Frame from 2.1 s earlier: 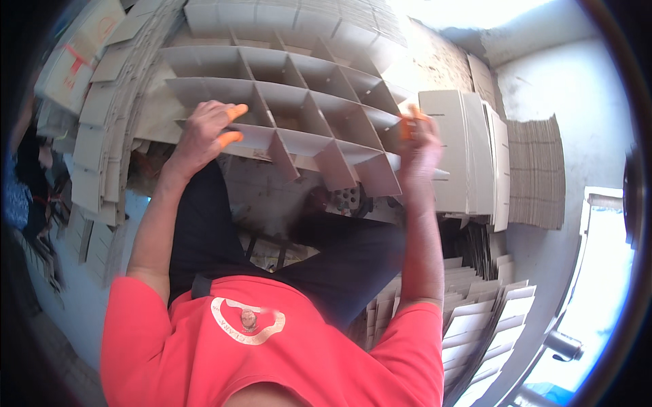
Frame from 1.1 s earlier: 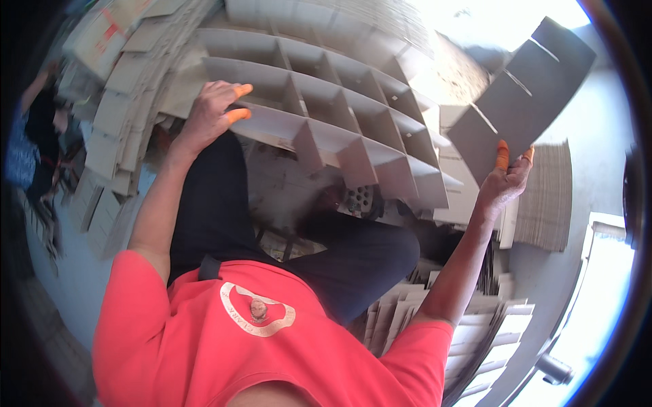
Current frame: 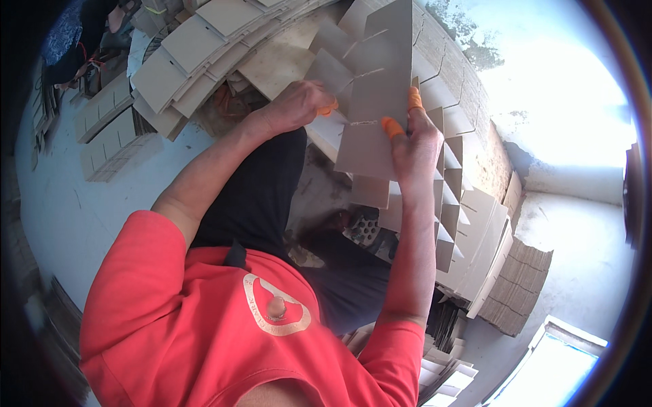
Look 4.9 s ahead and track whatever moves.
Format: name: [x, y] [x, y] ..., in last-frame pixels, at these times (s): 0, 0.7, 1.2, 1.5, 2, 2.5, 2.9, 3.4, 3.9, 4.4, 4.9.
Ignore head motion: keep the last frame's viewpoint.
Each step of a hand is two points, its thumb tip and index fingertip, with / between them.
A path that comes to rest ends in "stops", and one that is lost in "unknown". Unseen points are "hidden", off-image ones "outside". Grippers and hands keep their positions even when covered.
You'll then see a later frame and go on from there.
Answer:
cardboard partition grid: [382, 137] [390, 131] [392, 134] [390, 123] [387, 151] [371, 98] outside [336, 13] stops
short slotted cardboard strip: [378, 97] [365, 96] [353, 101] [350, 109] hidden hidden hidden hidden hidden hidden hidden
short slotted cardboard strip: [474, 244] [474, 244] [474, 244] [474, 244] [474, 244] [474, 244] [474, 244] [474, 244] [471, 241] [528, 218] [521, 171]
left hand: [323, 107]/[326, 107] [325, 108]/[329, 109] [332, 111]/[335, 107] [329, 116]/[353, 93] [368, 94]/[394, 86] [381, 112]/[411, 109] outside outside [344, 75]/[347, 61] [433, 105]/[444, 88] [453, 107]/[457, 107]
right hand: [394, 123]/[411, 90] [372, 128]/[388, 95] [355, 129]/[359, 117] [384, 116]/[400, 109] [399, 163]/[411, 159] [467, 198]/[486, 183] [464, 273]/[475, 266] [464, 271]/[476, 274] [455, 265]/[466, 269] [492, 235]/[503, 237] [483, 194]/[494, 198]

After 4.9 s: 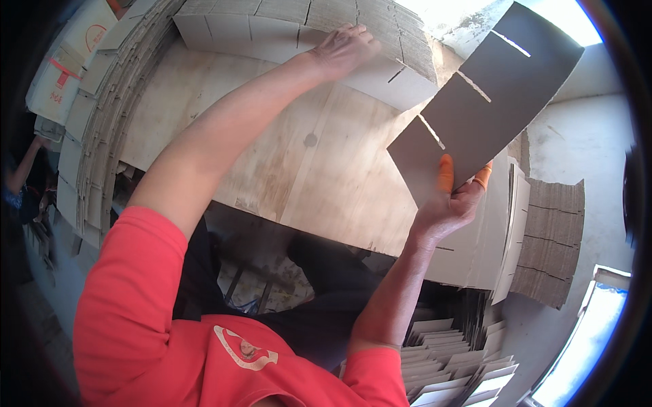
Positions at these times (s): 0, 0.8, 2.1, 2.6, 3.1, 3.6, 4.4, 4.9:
short slotted cardboard strip: [487, 104] [453, 92] [434, 90] [430, 101] [426, 123] [425, 119] [410, 129] [406, 155]
long slotted cardboard strip: [295, 43] [285, 92] [316, 151] [318, 162] [309, 172] [309, 174] [298, 191] [287, 209]
long slotted cardboard strip: hidden [303, 42] [300, 61] [297, 61] [324, 114] [329, 124] [311, 137] [299, 161]
long slotted cardboard strip: hidden hidden [300, 36] [300, 36] [300, 36] [301, 43] [303, 51] [288, 92]
left hand: [363, 53]/[367, 51] [363, 122]/[375, 121] [375, 70]/[372, 71] [382, 81]/[379, 82] [392, 102]/[383, 69] [367, 51]/[367, 47] [378, 58]/[379, 53] [373, 99]/[372, 92]
right hand: [448, 161]/[471, 157] [424, 159]/[461, 143] [402, 168]/[445, 138] [408, 179]/[449, 146] [397, 192]/[433, 167] [398, 192]/[431, 163] [392, 210]/[430, 176] [391, 242]/[420, 204]

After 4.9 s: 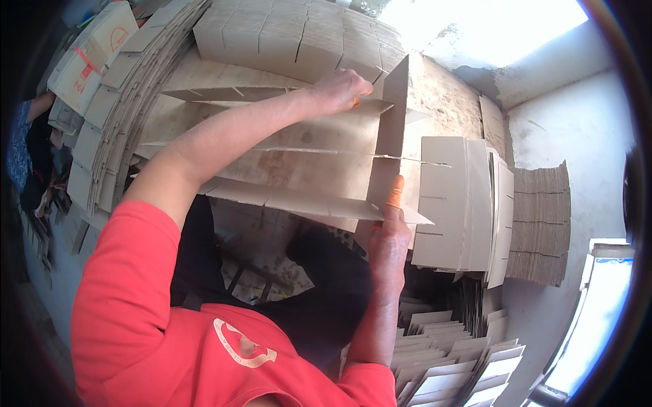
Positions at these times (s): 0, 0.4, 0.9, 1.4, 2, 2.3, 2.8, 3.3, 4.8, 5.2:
short slotted cardboard strip: [389, 150] [376, 161] [383, 180] stops
long slotted cardboard strip: [285, 199] [276, 195] [284, 190] [287, 195] [249, 180] [241, 176] [242, 174] [245, 173] [289, 190] [285, 190]
long slotted cardboard strip: [295, 151] [283, 144] [290, 142] [289, 129] stops
long slotted cardboard strip: [285, 96] [281, 101] [302, 103] [269, 93] stops
short slotted cardboard strip: [442, 201] [442, 201] [442, 201] [456, 193] [395, 153] [376, 154] [369, 149] [359, 161] [344, 174] [344, 174]
short slotted cardboard strip: hidden hidden hidden [437, 222] [437, 222] [437, 222] [437, 222] [437, 222] [437, 222] [451, 222]
left hand: [356, 100]/[354, 93] [347, 115]/[351, 108] [271, 98]/[283, 78] [244, 111]/[251, 82] [299, 195]/[306, 178] [304, 190]/[305, 182] [306, 183]/[299, 183] [308, 184]/[303, 185] [298, 191]/[302, 169] [286, 187]/[289, 164]
right hand: [379, 221]/[400, 180] [390, 218]/[399, 179] [448, 225]/[475, 215] [461, 226]/[474, 229] [422, 197]/[440, 163] [400, 190]/[409, 164] [391, 188]/[402, 159] [381, 189]/[384, 161] [435, 232]/[468, 222] [461, 222]/[472, 230]

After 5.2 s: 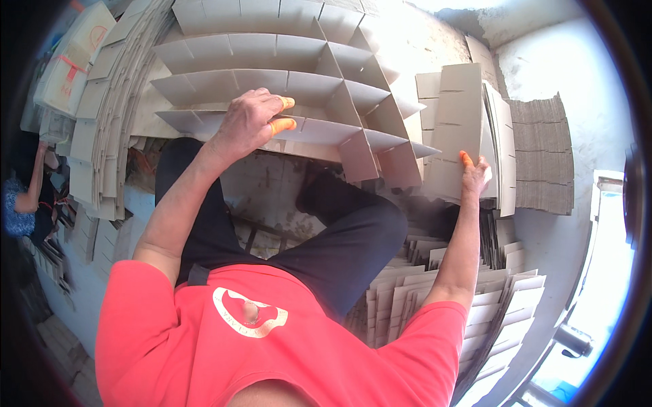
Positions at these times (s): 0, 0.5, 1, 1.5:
long slotted cardboard strip: [288, 130] [275, 128] stops
short slotted cardboard strip: [455, 130] [490, 63] [283, 76] [271, 98]
left hand: [289, 126]/[289, 104] [272, 126]/[271, 103] [274, 122]/[271, 117] [278, 120]/[277, 115]
right hand: [465, 153]/[477, 161] [503, 118]/[511, 115] [351, 94]/[357, 58] [315, 114]/[312, 106]

